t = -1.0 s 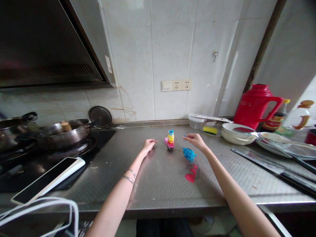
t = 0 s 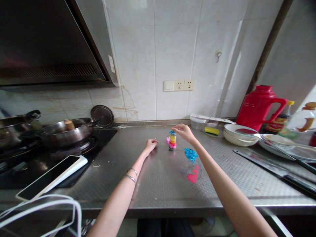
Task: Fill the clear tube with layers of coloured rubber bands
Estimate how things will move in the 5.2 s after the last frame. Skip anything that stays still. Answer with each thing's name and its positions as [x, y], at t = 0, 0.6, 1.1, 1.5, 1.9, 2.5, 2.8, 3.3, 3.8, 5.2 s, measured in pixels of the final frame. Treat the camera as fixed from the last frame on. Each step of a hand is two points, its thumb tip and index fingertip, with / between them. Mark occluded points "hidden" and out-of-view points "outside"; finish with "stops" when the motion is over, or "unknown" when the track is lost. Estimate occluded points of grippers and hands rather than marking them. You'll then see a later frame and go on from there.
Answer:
blue rubber band: hidden [156, 154] [156, 154] [162, 141] [174, 128] [174, 130] hidden hidden hidden hidden
pinch of blue rubber bands: hidden hidden hidden hidden hidden hidden hidden hidden [188, 150] [189, 140]
left hand: [156, 143]/[159, 143] [157, 145]/[159, 144] [157, 155]/[157, 155] [162, 141]/[162, 142] [174, 128]/[174, 128] [176, 129]/[173, 132] [178, 129]/[173, 134] [177, 126]/[173, 132] [159, 130]/[161, 136] [154, 139]/[155, 145]
right hand: [173, 129]/[173, 129] [185, 132]/[183, 135] [189, 142]/[188, 145] [190, 142]/[189, 144] [190, 142]/[188, 144] [189, 142]/[188, 144] [189, 142]/[188, 144] [189, 143]/[188, 144] [192, 151]/[189, 149] [190, 141]/[188, 139]

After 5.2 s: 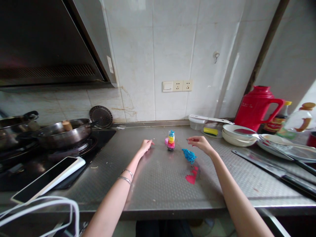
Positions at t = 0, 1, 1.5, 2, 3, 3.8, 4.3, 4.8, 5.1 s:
pinch of blue rubber bands: [188, 140] [171, 130] hidden hidden hidden hidden hidden hidden hidden
pinch of blue rubber bands: hidden hidden hidden hidden [192, 157] [180, 132] [173, 131] stops
left hand: [153, 140]/[154, 145] [153, 142]/[154, 146] [152, 142]/[154, 146] [148, 132]/[150, 139] [193, 160]/[191, 159] [179, 132]/[179, 133] [173, 131]/[174, 132] [170, 127]/[170, 130] [159, 133]/[160, 135]
right hand: [188, 142]/[186, 140] [171, 131]/[171, 131] [180, 130]/[180, 136] [187, 139]/[187, 145] [188, 139]/[188, 145] [188, 139]/[187, 145] [187, 140]/[187, 146] [187, 142]/[187, 147] [186, 148]/[185, 148]

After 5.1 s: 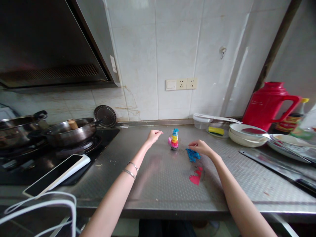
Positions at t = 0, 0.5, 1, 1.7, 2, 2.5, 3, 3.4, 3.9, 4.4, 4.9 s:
pinch of blue rubber bands: hidden [187, 149] [187, 151] [186, 151] [186, 144] [177, 125] [175, 130] hidden hidden hidden hidden
left hand: [162, 132]/[163, 134] [159, 139]/[160, 143] [157, 143]/[160, 144] stops
right hand: [189, 147]/[189, 147] [189, 150]/[189, 148] [189, 151]/[188, 151] [189, 151]/[187, 150] [188, 144]/[187, 144] [179, 126]/[178, 125] [176, 130]/[174, 130] [173, 123]/[174, 132] [169, 125]/[173, 136] [174, 126]/[173, 134] [177, 123]/[175, 131]

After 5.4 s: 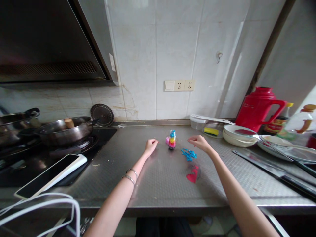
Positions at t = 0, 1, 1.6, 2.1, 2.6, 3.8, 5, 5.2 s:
pinch of blue rubber bands: hidden [189, 151] [188, 147] [187, 136] [174, 129] hidden hidden hidden
left hand: [157, 142]/[159, 143] [156, 142]/[159, 144] [156, 142]/[159, 144] [156, 142]/[159, 144] [156, 142]/[159, 144] [156, 142]/[159, 144] [190, 159]/[186, 154] [188, 156]/[188, 154]
right hand: [189, 141]/[188, 142] [192, 152]/[190, 152] [191, 148]/[189, 148] [186, 135]/[184, 134] [176, 129]/[174, 130] [173, 124]/[172, 125] [191, 144]/[189, 144] [191, 144]/[189, 144]

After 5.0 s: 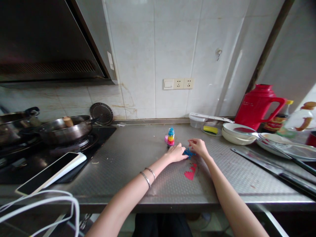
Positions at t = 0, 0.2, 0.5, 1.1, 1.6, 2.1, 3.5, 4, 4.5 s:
pinch of blue rubber bands: hidden [187, 152] [188, 151] [184, 142] [172, 128] [172, 128] hidden hidden hidden
left hand: [188, 157]/[184, 153] [186, 155]/[186, 152] [186, 154]/[187, 153] [183, 140]/[184, 142] [170, 128]/[172, 128] [171, 127]/[172, 128] [163, 129]/[165, 129] [151, 138]/[154, 137] [151, 140]/[154, 139]
right hand: [190, 142]/[188, 142] [190, 142]/[188, 142] [189, 142]/[187, 143] [189, 143]/[186, 143] [188, 143]/[186, 143] [188, 143]/[186, 143] [188, 145]/[186, 147] [190, 157]/[186, 154] unknown

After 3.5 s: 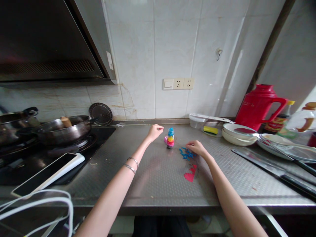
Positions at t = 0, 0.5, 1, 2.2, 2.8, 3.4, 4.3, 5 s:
pinch of blue rubber bands: hidden [187, 154] hidden [174, 127] [171, 127] hidden hidden hidden
left hand: [162, 130]/[164, 129] [151, 138]/[153, 137] [151, 141]/[153, 139] [151, 143]/[154, 142] stops
right hand: [187, 146]/[186, 147] [190, 158]/[186, 155] unknown

